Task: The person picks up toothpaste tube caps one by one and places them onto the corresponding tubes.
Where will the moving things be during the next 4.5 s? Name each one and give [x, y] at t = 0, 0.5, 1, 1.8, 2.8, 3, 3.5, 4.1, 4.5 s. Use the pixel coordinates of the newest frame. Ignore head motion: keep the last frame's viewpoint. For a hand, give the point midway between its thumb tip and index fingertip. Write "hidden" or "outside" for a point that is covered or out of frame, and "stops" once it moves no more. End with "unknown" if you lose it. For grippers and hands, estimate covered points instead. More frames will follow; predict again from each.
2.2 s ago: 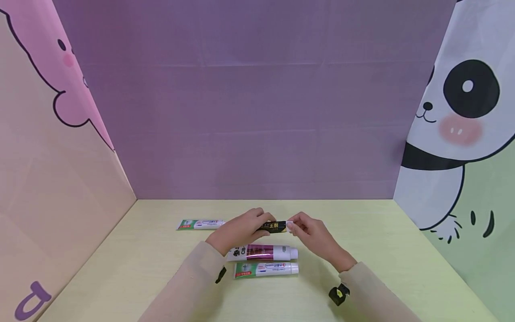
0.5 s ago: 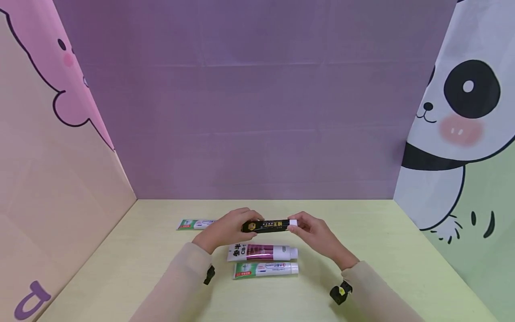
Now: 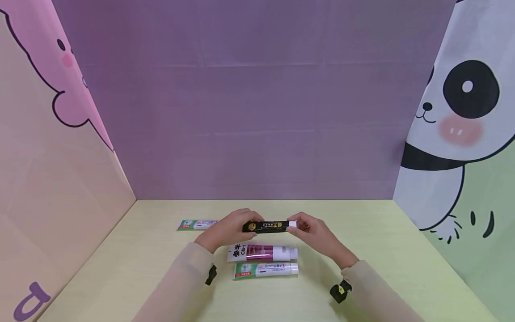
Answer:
black toothpaste tube: [267, 227] [267, 231] [266, 233] [266, 237] stops
left hand: [253, 227] [253, 231] [253, 232] [253, 235] [253, 236] [253, 236] [243, 226] [225, 221] [212, 221]
right hand: [280, 224] [279, 231] [279, 233] [279, 237] [282, 236] [284, 236] [288, 234] [293, 231] [301, 228]

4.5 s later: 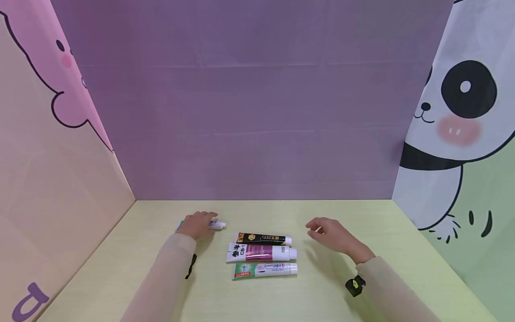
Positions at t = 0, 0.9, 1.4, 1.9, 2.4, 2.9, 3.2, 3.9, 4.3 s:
green and white toothpaste tube: [211, 225] [208, 224] [207, 219] [212, 216] [221, 213] [228, 213] [234, 213] [250, 222] [233, 221]
left hand: [211, 222] [206, 225] [206, 219] [215, 215] [224, 212] [232, 212] [238, 213] [249, 219] [252, 221]
right hand: [300, 229] [307, 226] [310, 225] [310, 224] [309, 224] [312, 225] [312, 225] [309, 225] [301, 226]

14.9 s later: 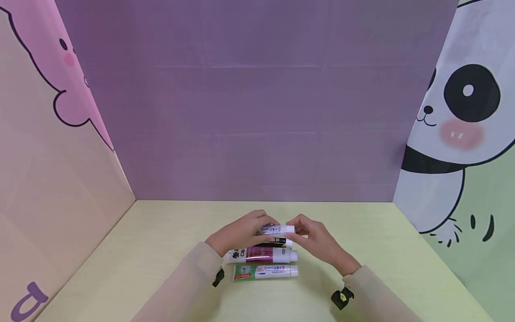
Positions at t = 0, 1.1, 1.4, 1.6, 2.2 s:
white toothpaste cap: [291, 230] [302, 227] [302, 227] [302, 227] [297, 223]
left hand: [269, 232] [251, 227] [249, 228] [249, 228] [246, 222]
right hand: [279, 231] [289, 228] [290, 228] [290, 228] [285, 223]

